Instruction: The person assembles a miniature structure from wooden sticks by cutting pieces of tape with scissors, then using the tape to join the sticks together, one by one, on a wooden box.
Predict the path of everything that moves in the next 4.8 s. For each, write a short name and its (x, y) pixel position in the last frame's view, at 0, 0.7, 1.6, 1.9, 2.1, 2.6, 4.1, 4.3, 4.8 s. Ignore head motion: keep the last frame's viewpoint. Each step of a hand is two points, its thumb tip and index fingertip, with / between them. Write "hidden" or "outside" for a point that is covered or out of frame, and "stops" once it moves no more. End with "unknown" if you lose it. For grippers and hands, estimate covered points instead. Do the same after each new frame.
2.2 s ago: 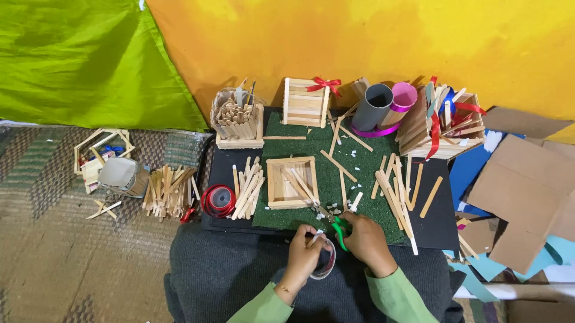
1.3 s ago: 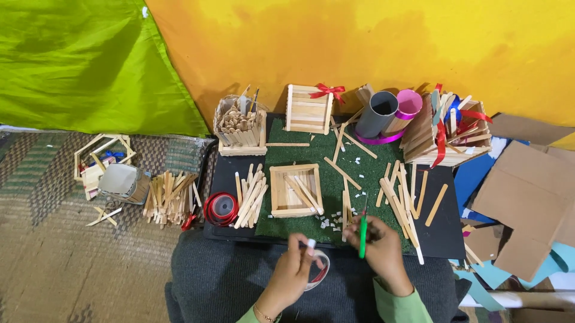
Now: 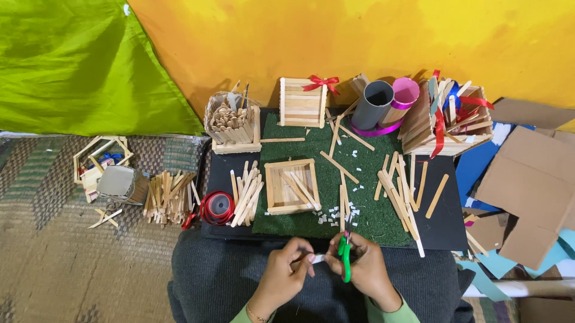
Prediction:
green-handled scissors: (346, 249) (324, 279) (324, 280) (325, 280) (324, 281) (352, 279) (343, 256) (344, 256) (351, 233)
roll of white tape: (304, 262) (291, 259) (288, 259) (287, 260) (284, 263) (238, 247) (301, 251) (299, 249) (274, 249)
left hand: (312, 260)/(312, 255) (301, 254)/(299, 256) (300, 254)/(297, 257) (299, 256)/(297, 259) (297, 258)/(294, 263) (228, 253)/(229, 245) (312, 259)/(304, 245) (310, 258)/(300, 244) (277, 240)/(268, 234)
right hand: (325, 263)/(330, 246) (310, 299)/(308, 280) (313, 299)/(311, 287) (321, 298)/(314, 286) (320, 301)/(313, 286) (335, 297)/(334, 263) (326, 268)/(326, 248) (324, 268)/(327, 247) (328, 251)/(332, 229)

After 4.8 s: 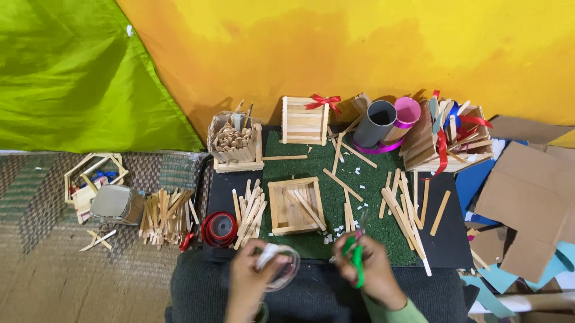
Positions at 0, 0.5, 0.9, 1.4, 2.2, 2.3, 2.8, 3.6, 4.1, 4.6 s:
green-handled scissors: (358, 251) (360, 191) (366, 185) (367, 189) (388, 186) (388, 186) (385, 186) (380, 182) (385, 184) (359, 252)
roll of white tape: (279, 267) (244, 280) (241, 279) (238, 280) (240, 278) (241, 278) (240, 279) (242, 281) (246, 284) (273, 270)
wooden craft stick: (343, 185) (343, 185) (343, 185) (354, 197) (348, 195) stops
left hand: (282, 258)/(272, 251) (243, 271)/(233, 263) (242, 271)/(232, 262) (240, 272)/(229, 263) (242, 270)/(232, 261) (242, 270)/(232, 261) (241, 272)/(232, 264) (244, 271)/(236, 263) (240, 268)/(245, 265) (269, 263)/(276, 264)
right hand: (334, 269)/(338, 247) (358, 204)/(358, 180) (366, 194)/(361, 171) (380, 199)/(362, 178) (375, 194)/(384, 183) (375, 194)/(382, 185) (377, 195)/(387, 179) (374, 195)/(387, 177) (381, 194)/(388, 182) (346, 267)/(338, 243)

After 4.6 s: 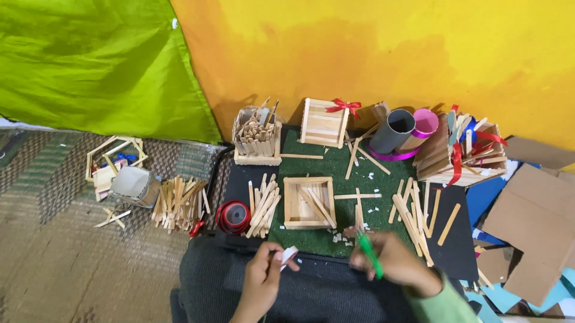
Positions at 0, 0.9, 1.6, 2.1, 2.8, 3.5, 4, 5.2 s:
green-handled scissors: (367, 249) (362, 245) (343, 268) (344, 269) (344, 269) (345, 269) (346, 271) (353, 269)
roll of white tape: (284, 259) (321, 250) (316, 245) (318, 246) (318, 246) (319, 246) (318, 246) (328, 242)
left hand: (281, 252)/(287, 254) (325, 252)/(326, 247) (325, 244)/(326, 243) (327, 245)/(328, 244) (328, 243)/(328, 243) (328, 245)/(329, 243) (327, 245)/(329, 245) (334, 254)/(331, 236)
right hand: (354, 261)/(347, 239) (343, 254)/(347, 226) (327, 285)/(329, 267) (329, 284)/(330, 272) (329, 286)/(329, 274) (329, 282)/(332, 280) (330, 282)/(333, 281) (354, 281)/(357, 248)

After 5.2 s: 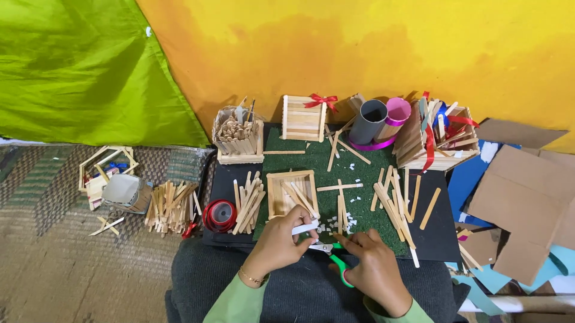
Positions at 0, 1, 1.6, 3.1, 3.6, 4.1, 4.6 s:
green-handled scissors: (333, 257) (329, 243) (337, 178) (331, 176) (330, 176) (327, 175) (339, 183)
roll of white tape: (304, 230) (297, 236) (263, 240) (258, 241) (259, 243) (258, 245) (273, 257)
left hand: (311, 241)/(306, 224) (307, 245)/(294, 233) (270, 239)/(259, 239) (265, 239)/(255, 238) (267, 240)/(256, 239) (266, 242)/(255, 242) (278, 255)/(281, 256)
right hand: (335, 268)/(336, 236) (313, 252)/(316, 237) (328, 187)/(335, 173) (324, 190)/(337, 180) (323, 188)/(340, 178) (330, 188)/(337, 177) (326, 195)/(346, 179)

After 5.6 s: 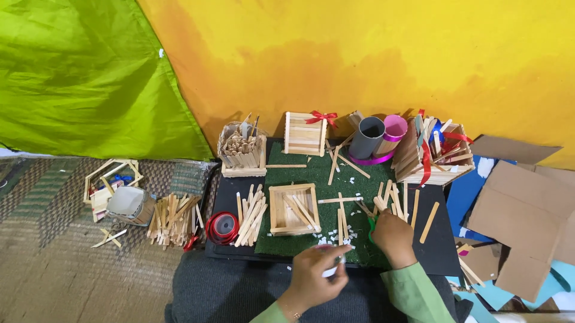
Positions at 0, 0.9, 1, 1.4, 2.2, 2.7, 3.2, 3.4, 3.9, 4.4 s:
roll of white tape: (331, 267) (364, 216) stops
wooden craft stick: (298, 212) (298, 212) (298, 212) (304, 212) (308, 220) (316, 224) (294, 235) (286, 234) (288, 238) (295, 240)
wooden craft stick: (307, 214) (307, 214) (307, 215) (315, 210) (320, 214) (328, 214) (307, 222) (329, 217) (329, 212) (329, 212)
left hand: (333, 263)/(334, 233) (297, 236)/(295, 220) (294, 233)/(290, 220) (307, 219)/(302, 214) (299, 226)/(293, 214) (289, 234)/(286, 226) (306, 242)/(308, 236) (299, 238)/(302, 236) (305, 244)/(306, 245) (309, 247)/(307, 255)
right hand: (363, 232)/(378, 221) (316, 234)/(326, 225) (312, 236)/(321, 227) (327, 232)/(329, 228) (335, 239)/(333, 232) (344, 239)/(340, 234) (326, 246)/(324, 239) (338, 239)/(343, 236) (315, 256)/(315, 243) (316, 259)/(317, 252)

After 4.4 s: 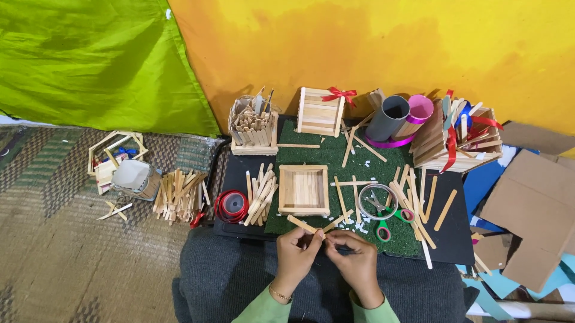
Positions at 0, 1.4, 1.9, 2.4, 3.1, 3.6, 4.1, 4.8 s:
wooden craft stick: (306, 226) (310, 230) (309, 231) (303, 227) (300, 227) (305, 246) (307, 251) (300, 232)
left hand: (322, 234)/(319, 242) (325, 236)/(322, 236) (327, 236)/(324, 238) (320, 233)/(320, 229) (318, 230)/(317, 225) (326, 243)/(323, 236) (329, 246)/(324, 240) (323, 239)/(320, 231)
right hand: (327, 246)/(329, 239) (333, 246)/(331, 238) (337, 239)/(334, 238) (340, 235)/(334, 233) (348, 234)/(347, 229) (334, 241)/(340, 238) (335, 242)/(341, 239) (334, 240)/(334, 225)

